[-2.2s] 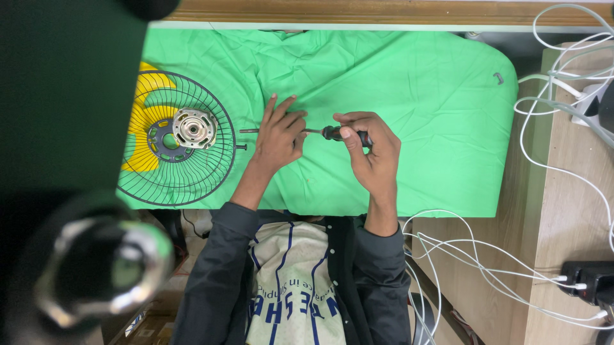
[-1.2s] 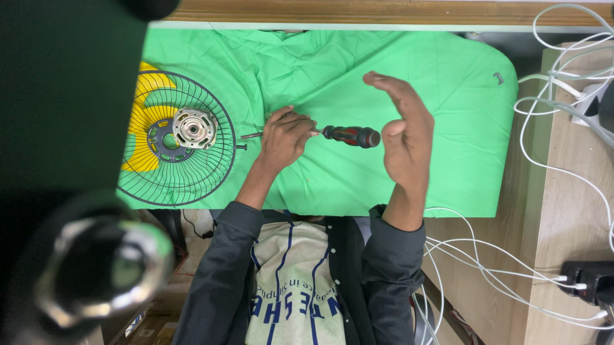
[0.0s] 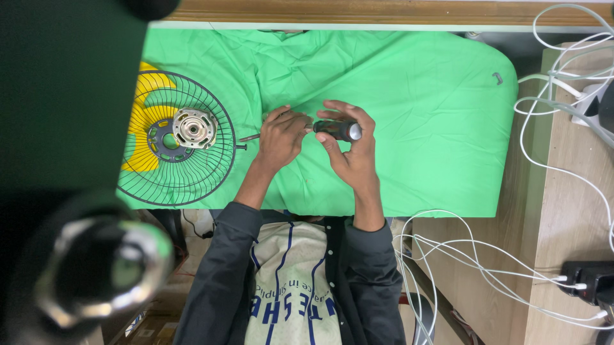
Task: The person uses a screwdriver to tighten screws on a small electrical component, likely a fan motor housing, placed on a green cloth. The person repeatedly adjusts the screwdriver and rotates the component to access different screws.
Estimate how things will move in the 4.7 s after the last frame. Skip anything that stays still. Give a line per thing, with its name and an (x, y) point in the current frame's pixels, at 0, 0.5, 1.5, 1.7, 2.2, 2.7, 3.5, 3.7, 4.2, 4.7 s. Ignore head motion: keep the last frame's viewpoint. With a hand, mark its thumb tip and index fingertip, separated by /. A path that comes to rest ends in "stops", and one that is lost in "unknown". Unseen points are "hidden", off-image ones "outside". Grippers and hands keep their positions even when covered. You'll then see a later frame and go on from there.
black and red screwdriver: (331, 128) (337, 127) (365, 130) (354, 142) (347, 134) (328, 146) (334, 146) (335, 135) (347, 132) (353, 129)
left hand: (309, 128)/(308, 123) (298, 135)/(292, 114) (296, 140)/(298, 117) (297, 141)/(298, 116) (298, 143)/(297, 117) (296, 142)/(295, 115) (297, 143)/(295, 117) (296, 143)/(295, 117) (295, 143)/(295, 118) (290, 145)/(292, 118)
right hand: (320, 134)/(349, 101) (329, 132)/(363, 109) (367, 130)/(399, 116) (345, 133)/(359, 115) (338, 133)/(347, 111) (316, 147)/(319, 127) (323, 145)/(312, 132) (325, 136)/(315, 122) (345, 134)/(389, 111) (362, 133)/(406, 118)

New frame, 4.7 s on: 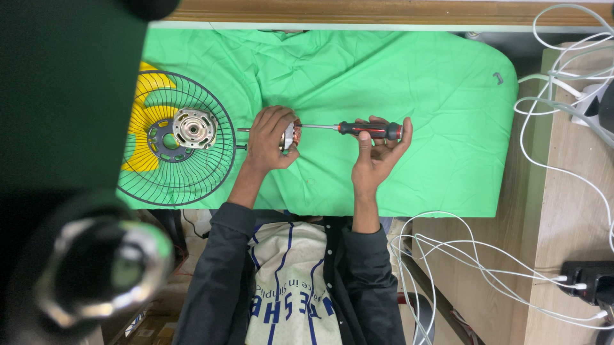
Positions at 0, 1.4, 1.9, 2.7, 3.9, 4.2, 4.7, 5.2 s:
black and red screwdriver: (353, 128) (343, 136) (343, 137) (328, 131) (337, 121) (329, 101) (328, 97) (360, 132)
left hand: (290, 145)/(292, 118) (299, 139)/(303, 124) (291, 135)/(293, 121) (299, 134)/(298, 125) (298, 134)/(291, 126) (291, 130)/(289, 124) (291, 126)/(289, 120) (285, 136)/(287, 117)
right hand: (362, 133)/(406, 118) (342, 144)/(379, 128) (342, 144)/(382, 129) (328, 137)/(361, 120) (339, 122)/(378, 96) (334, 110)/(358, 69) (327, 100)/(352, 63) (373, 135)/(409, 122)

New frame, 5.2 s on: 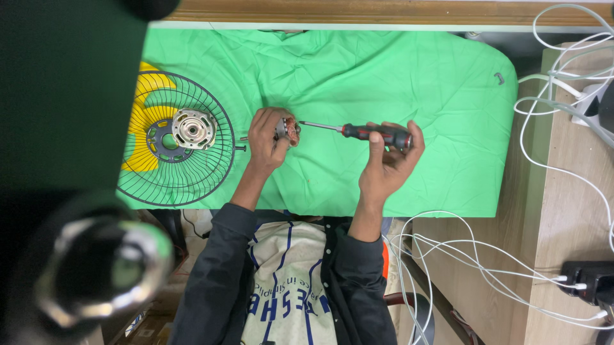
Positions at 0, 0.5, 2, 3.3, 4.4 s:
black and red screwdriver: (359, 132) (347, 150) (336, 121) (331, 119) (330, 117)
left hand: (284, 137)/(287, 117) (276, 122)/(278, 111) (285, 125)/(283, 117) (297, 132)/(295, 120) (296, 123)/(288, 118)
right hand: (372, 135)/(408, 122) (357, 158)/(389, 149) (341, 122)/(365, 104) (338, 125)/(347, 99) (338, 121)/(353, 91)

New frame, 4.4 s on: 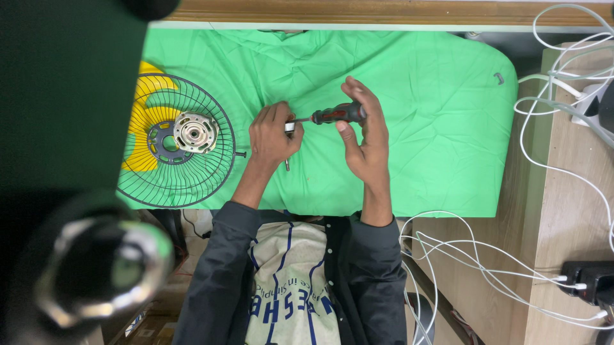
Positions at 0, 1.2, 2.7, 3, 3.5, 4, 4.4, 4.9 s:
left hand: (295, 122)/(288, 117) (294, 122)/(288, 116) (294, 124)/(288, 119) (297, 120)/(292, 118) (297, 119)/(289, 120) (296, 123)/(290, 120) (304, 135)/(298, 122) (314, 145)/(301, 118)
right hand: (337, 121)/(353, 91) (343, 120)/(369, 95) (336, 132)/(364, 112) (342, 128)/(374, 101) (335, 129)/(367, 96) (335, 128)/(369, 97) (334, 125)/(364, 99) (339, 130)/(370, 100)

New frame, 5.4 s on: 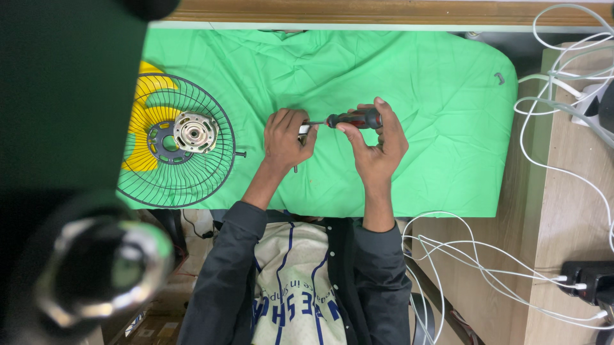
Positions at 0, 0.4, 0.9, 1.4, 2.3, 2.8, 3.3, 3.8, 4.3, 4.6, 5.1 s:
right hand: (340, 126)/(377, 98) (347, 125)/(381, 96) (352, 133)/(373, 109) (347, 123)/(380, 104) (353, 130)/(382, 103) (342, 132)/(384, 111) (341, 140)/(373, 122) (343, 134)/(376, 111) (344, 134)/(368, 110) (351, 135)/(386, 110) (339, 132)/(376, 109)

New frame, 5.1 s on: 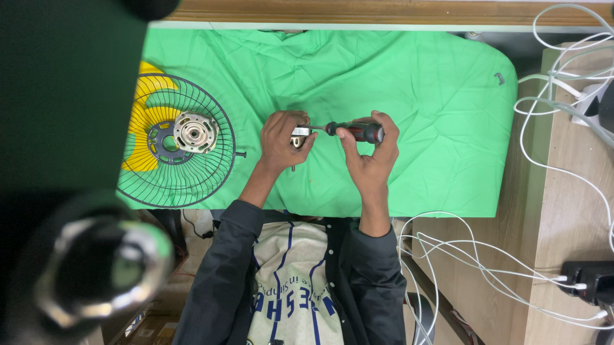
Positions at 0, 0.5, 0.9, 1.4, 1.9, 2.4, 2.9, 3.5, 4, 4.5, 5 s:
black and red screwdriver: (345, 130) (346, 130) (342, 127) (342, 128) (354, 121) (349, 126) (345, 124) (344, 127) (345, 125) stops
right hand: (339, 133)/(376, 110) (343, 126)/(375, 111) (342, 133)/(365, 111) (345, 137)/(369, 108) (359, 127)/(393, 103) (351, 139)/(386, 112) (346, 132)/(369, 108) (347, 133)/(374, 112) (357, 133)/(376, 108) (353, 135)/(383, 105) (350, 131)/(382, 104)

